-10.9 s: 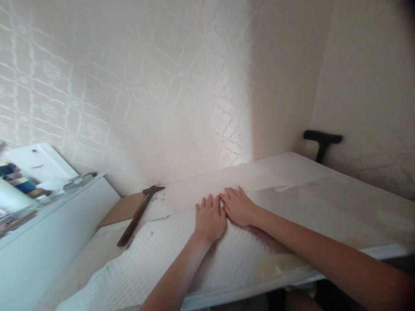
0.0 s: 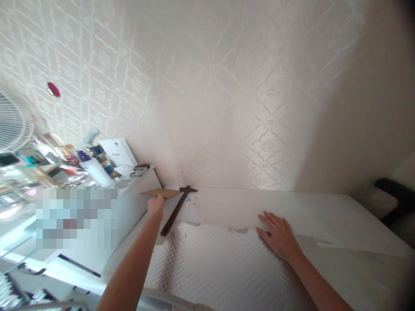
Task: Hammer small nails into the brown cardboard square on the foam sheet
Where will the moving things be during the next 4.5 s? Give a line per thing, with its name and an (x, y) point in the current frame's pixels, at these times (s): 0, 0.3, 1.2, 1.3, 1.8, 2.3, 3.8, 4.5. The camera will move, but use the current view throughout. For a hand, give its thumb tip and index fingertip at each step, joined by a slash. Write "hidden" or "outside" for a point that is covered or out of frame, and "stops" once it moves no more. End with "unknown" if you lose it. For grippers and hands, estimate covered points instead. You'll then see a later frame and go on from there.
brown cardboard square: (161, 193) (179, 197) (245, 213) (245, 213) (251, 216) (252, 216) (253, 219) (247, 224)
small metal nail: hidden hidden hidden hidden hidden hidden (230, 204) (240, 206)
right hand: (260, 228)/(259, 217) (259, 228)/(259, 217) (263, 228)/(260, 211) (264, 227)/(260, 211) (260, 224)/(262, 211) (263, 224)/(265, 214) (258, 213)/(257, 204) (244, 209)/(241, 207)

